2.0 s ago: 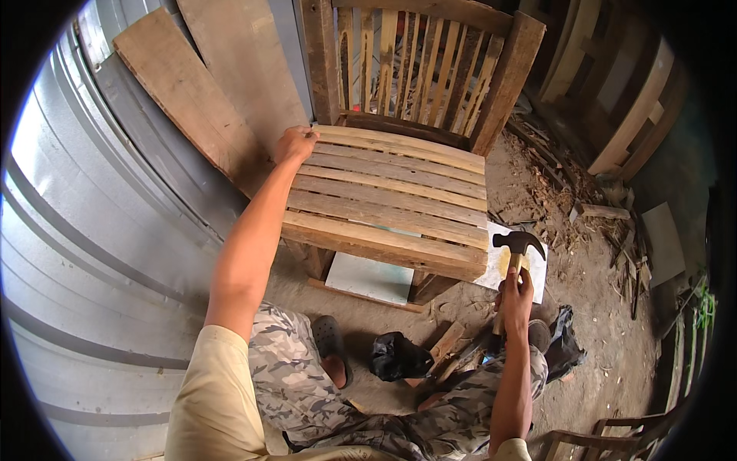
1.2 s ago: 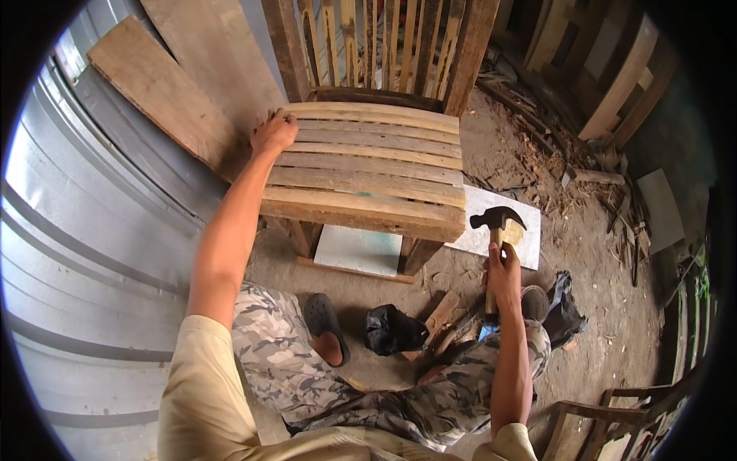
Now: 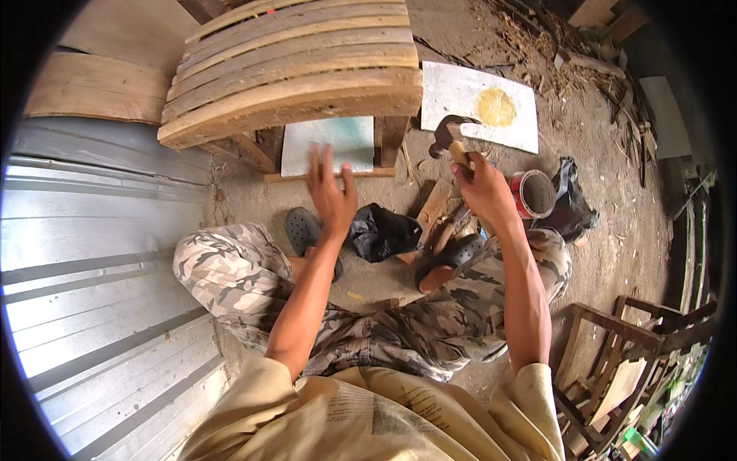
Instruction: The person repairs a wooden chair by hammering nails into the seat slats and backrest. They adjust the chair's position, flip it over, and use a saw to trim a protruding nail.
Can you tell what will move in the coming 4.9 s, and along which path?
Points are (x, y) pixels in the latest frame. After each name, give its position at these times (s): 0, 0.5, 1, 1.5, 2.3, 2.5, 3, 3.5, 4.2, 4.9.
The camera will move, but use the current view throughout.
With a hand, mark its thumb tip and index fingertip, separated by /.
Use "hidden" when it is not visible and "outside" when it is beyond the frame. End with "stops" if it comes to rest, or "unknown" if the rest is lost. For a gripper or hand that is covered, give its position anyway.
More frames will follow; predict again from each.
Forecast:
claw hammer with wooden handle: (459, 154) (436, 199) (440, 198) (438, 199) (414, 200) (402, 195) (354, 165) outside outside outside
left hand: (348, 165)/(328, 144) (379, 230)/(380, 226) (385, 232)/(379, 227) (377, 232)/(368, 232) (271, 202)/(280, 202) (170, 143)/(170, 137) (206, 26)/(206, 26) (206, 34)/(206, 31) (208, 27)/(208, 28) (213, 28)/(213, 28)
right hand: (456, 167)/(467, 164) (438, 216)/(451, 205) (443, 215)/(454, 205) (441, 217)/(451, 207) (419, 217)/(420, 189) (407, 214)/(410, 185) (356, 204)/(362, 178) (244, 4)/outside (260, 11)/(266, 0) (235, 4)/outside

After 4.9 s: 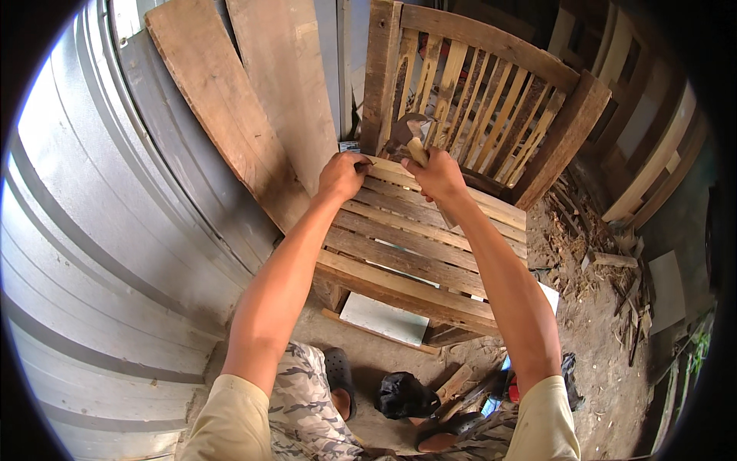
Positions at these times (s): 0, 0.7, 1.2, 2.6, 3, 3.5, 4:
claw hammer with wooden handle: (419, 154) (416, 163) (411, 162) (400, 144) (395, 140) (398, 152) (413, 171)
small metal nail: (367, 163) (357, 158) (359, 158) (366, 163) (365, 165) (365, 169) (341, 165)
left hand: (369, 164)/(366, 162) (362, 158)/(362, 155) (365, 159)/(361, 155) (368, 165)/(363, 164) (367, 165)/(364, 163) (368, 168)/(363, 165) (350, 161)/(344, 159)
right hand: (406, 164)/(422, 169) (407, 181)/(428, 166) (405, 186)/(423, 170) (392, 153)/(406, 148) (391, 152)/(404, 149) (393, 163)/(406, 154) (404, 177)/(413, 186)

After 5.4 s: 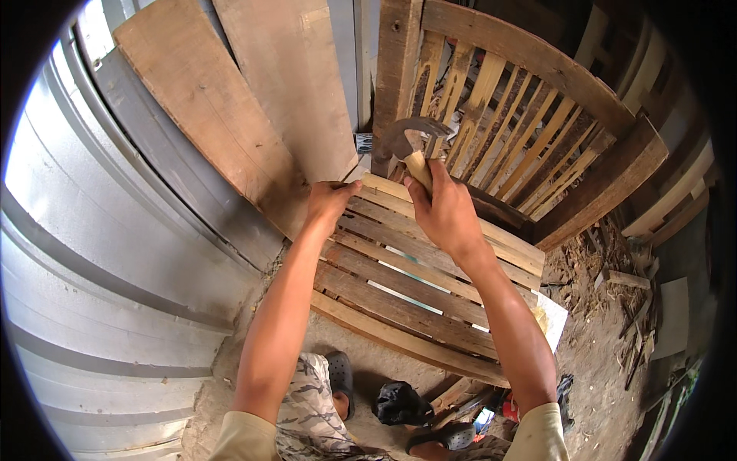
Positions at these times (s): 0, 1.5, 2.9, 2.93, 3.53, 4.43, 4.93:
claw hammer with wooden handle: (419, 171) (407, 167) (386, 201) (383, 200) (425, 254) (453, 411) (451, 420)
left hand: (362, 182)/(355, 187) (358, 179)/(351, 184) (352, 182)/(343, 179) (350, 182)/(342, 179) (367, 181)/(350, 165) (404, 399)/(406, 393) (399, 394)/(396, 389)
right hand: (410, 182)/(426, 172) (403, 191)/(419, 174) (386, 221)/(402, 194) (383, 225)/(399, 198) (429, 277)/(441, 266) (441, 405)/(441, 410) (442, 432)/(448, 422)

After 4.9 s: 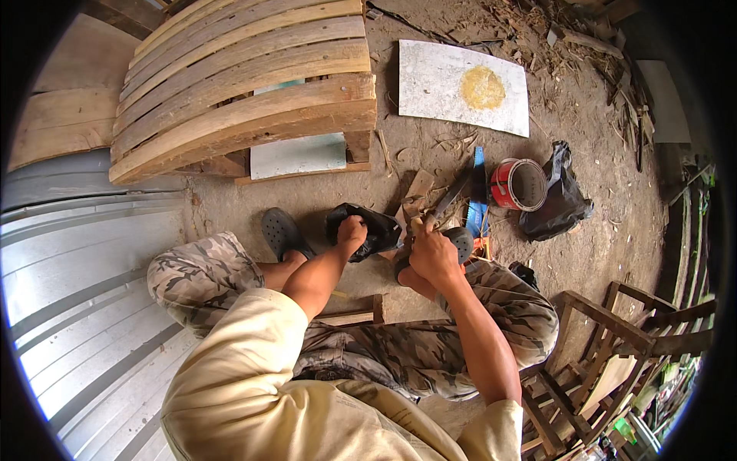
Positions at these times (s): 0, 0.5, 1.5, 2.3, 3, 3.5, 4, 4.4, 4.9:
claw hammer with wooden handle: (419, 229) (409, 237) (402, 217) (417, 179) (432, 12) (413, 2) (436, 12) (440, 26) (442, 32)
small metal nail: hidden hidden hidden (333, 219) outside outside outside outside outside
left hand: (366, 224)/(361, 221) (365, 226)/(359, 226) (347, 213)/(352, 213) (335, 213)/(332, 209) outside outside outside outside outside
right hand: (414, 249)/(419, 234) (408, 261)/(418, 243) (397, 236)/(408, 223) (410, 197)/(426, 189) outside/(412, 9) outside/(396, 10) (413, 4)/(418, 19) (420, 19)/(427, 35) (420, 27)/(428, 42)

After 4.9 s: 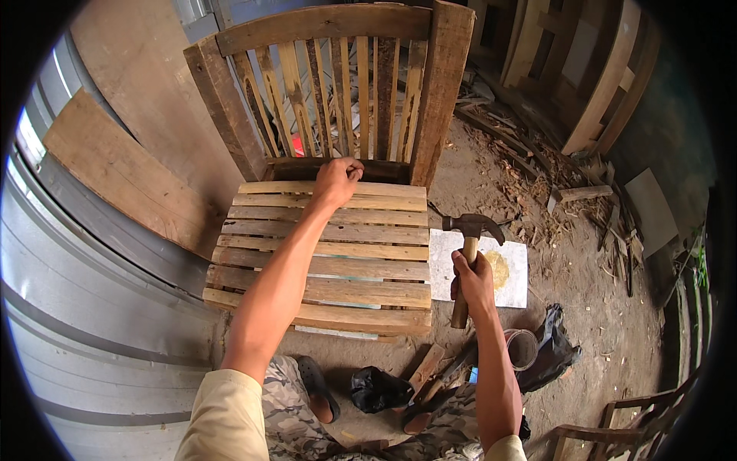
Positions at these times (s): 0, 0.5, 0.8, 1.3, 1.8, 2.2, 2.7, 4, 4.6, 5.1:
claw hammer with wooden handle: (469, 255) (469, 259) (469, 262) (474, 265) (473, 266) (473, 219) (441, 189) stops
small metal nail: (358, 172) (400, 174) (409, 183) (405, 182) (406, 184) (409, 187) stops
left hand: (361, 172)/(360, 169) (400, 176)/(400, 165) (412, 182)/(404, 179) (406, 187)/(403, 180) (407, 188)/(405, 181) (408, 190)/(403, 182) (408, 191)/(399, 175) (413, 193)/(410, 187) stops
right hand: (455, 251)/(459, 262) (455, 257)/(458, 264) (456, 259)/(458, 267) (460, 263)/(463, 272) (460, 265)/(465, 272) (460, 226)/(472, 231) (432, 199)/(446, 200) stops

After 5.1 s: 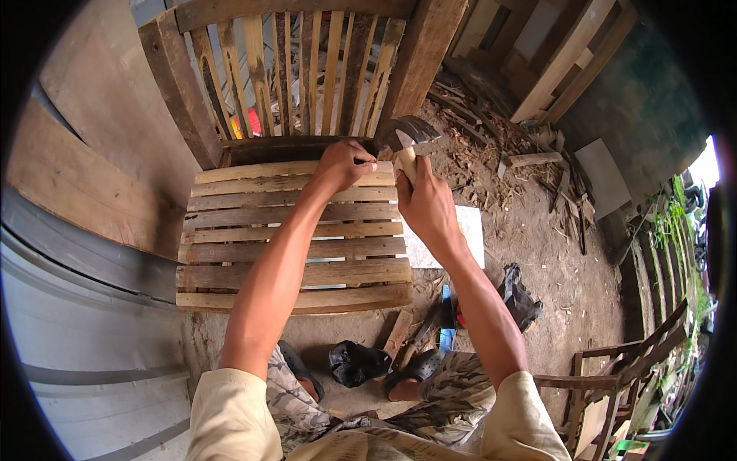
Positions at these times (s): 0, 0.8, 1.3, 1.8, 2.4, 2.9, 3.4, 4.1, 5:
claw hammer with wooden handle: (409, 165) (416, 146) (398, 165) (399, 170) (413, 153) (400, 168) (443, 289) (417, 319) (425, 346)
left hand: (375, 168)/(370, 160) (354, 154)/(330, 167) (354, 154)/(331, 166) (354, 152)/(330, 163) (351, 155)/(325, 168) (351, 151)/(326, 165) (337, 166)/(320, 149) (344, 333)/(335, 318) (345, 349)/(344, 349)
right hand: (402, 177)/(416, 177) (406, 158)/(421, 152) (404, 171)/(415, 166) (398, 182)/(409, 178) (405, 168)/(417, 158) (406, 187)/(415, 178) (434, 293)/(438, 301) (412, 332)/(426, 325) (423, 358)/(434, 349)

